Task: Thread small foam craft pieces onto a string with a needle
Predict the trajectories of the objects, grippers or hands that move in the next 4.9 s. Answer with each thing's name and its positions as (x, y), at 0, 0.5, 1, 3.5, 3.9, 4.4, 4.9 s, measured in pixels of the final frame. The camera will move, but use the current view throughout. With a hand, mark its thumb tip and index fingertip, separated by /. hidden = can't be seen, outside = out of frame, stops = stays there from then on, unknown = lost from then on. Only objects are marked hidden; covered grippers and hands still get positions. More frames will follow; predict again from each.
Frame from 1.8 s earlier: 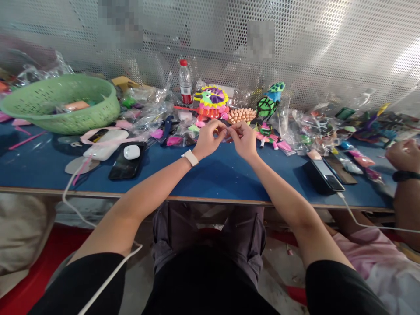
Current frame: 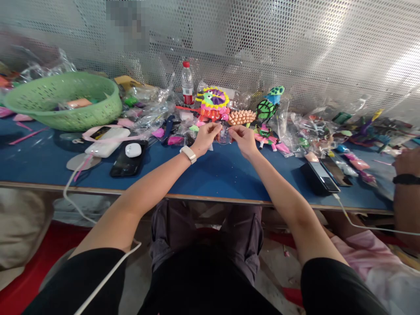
thin white string: (224, 138) (226, 135) (225, 144) (217, 155) stops
left hand: (224, 121)/(220, 131) (226, 118)/(223, 134) (231, 128)/(225, 139) unknown
right hand: (225, 129)/(228, 132) (228, 127)/(229, 131) (229, 125)/(227, 131) (222, 144)/(222, 147) (232, 131)/(230, 123) (235, 130)/(231, 130) (237, 130)/(235, 128)

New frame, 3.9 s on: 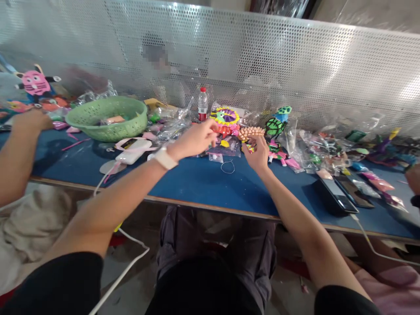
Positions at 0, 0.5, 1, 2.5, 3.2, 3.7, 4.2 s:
dark blue pliers: (186, 141) (186, 141) (186, 141) hidden (213, 124) (222, 129) hidden
left hand: (214, 135)/(217, 133) (236, 154)/(234, 154) (237, 156)/(235, 158) (186, 132)/(183, 130) (211, 123)/(216, 132) (223, 130)/(230, 136) unknown
right hand: (242, 145)/(241, 138) (245, 144)/(241, 144) (248, 144)/(246, 142) (241, 149)/(237, 149) (245, 141)/(242, 142) (238, 144)/(232, 144) (243, 144)/(237, 142)

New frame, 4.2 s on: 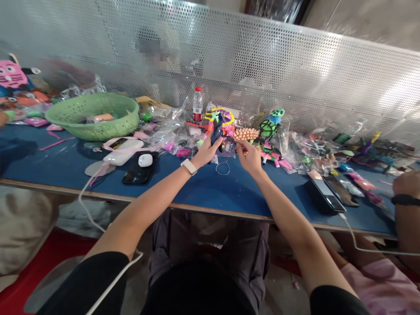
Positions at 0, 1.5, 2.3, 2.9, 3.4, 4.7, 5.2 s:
dark blue pliers: hidden (222, 141) (228, 145) (227, 145) (225, 146) (223, 150) (225, 150)

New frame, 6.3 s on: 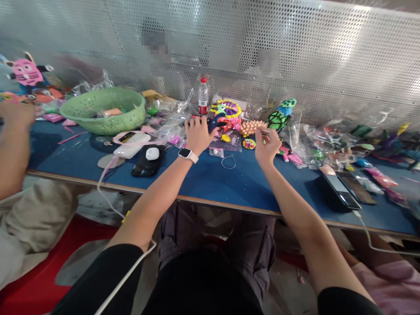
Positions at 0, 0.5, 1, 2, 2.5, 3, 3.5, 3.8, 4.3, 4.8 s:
dark blue pliers: (214, 125) (186, 129) (181, 128) stops
thin white string: (228, 162) (228, 162) (228, 162) (228, 162) (228, 162) (228, 162) (228, 162) (228, 162) (229, 161) (230, 150)
left hand: (218, 129)/(207, 121) (190, 130)/(176, 125) (214, 127)/(217, 128) (234, 137)/(233, 139) (234, 139)/(233, 141) (233, 144)/(234, 146) (232, 146)/(234, 146) (236, 149)/(236, 148) (227, 154)/(227, 157) (229, 140)/(230, 142)
right hand: (258, 130)/(253, 131) (246, 136)/(243, 137) (242, 136)/(239, 137) (239, 136)/(241, 135) (238, 135)/(240, 138) (239, 137)/(235, 134) (246, 150)/(245, 147) (233, 143)/(235, 145) (235, 143)/(242, 144) (234, 142)/(242, 145)

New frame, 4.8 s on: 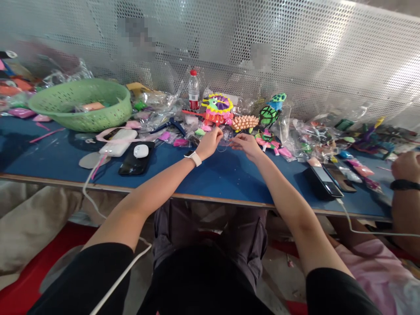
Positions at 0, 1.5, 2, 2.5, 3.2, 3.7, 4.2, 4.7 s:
left hand: (221, 136)/(222, 137) (215, 137)/(217, 129) (235, 135)/(230, 144) (233, 139)/(227, 132) (228, 142)/(224, 144) (226, 144)/(224, 146) stops
right hand: (226, 138)/(234, 141) (237, 130)/(243, 133) (229, 132)/(235, 135) (230, 132)/(233, 135) (227, 135)/(231, 138) (226, 136)/(229, 139) stops

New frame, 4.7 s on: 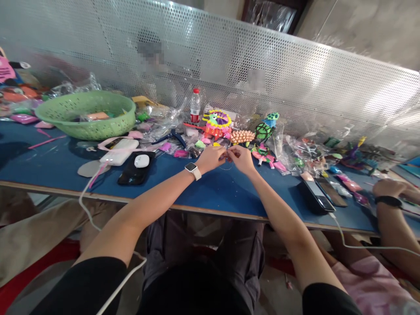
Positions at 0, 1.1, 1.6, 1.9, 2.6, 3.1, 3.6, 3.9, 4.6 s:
left hand: (224, 158)/(224, 159) (225, 155)/(223, 157) (228, 148)/(227, 150) (230, 148)/(227, 151) (228, 151)/(226, 153) (229, 149)/(227, 151) (231, 146)/(226, 153) (229, 146)/(224, 155) (231, 146)/(227, 149)

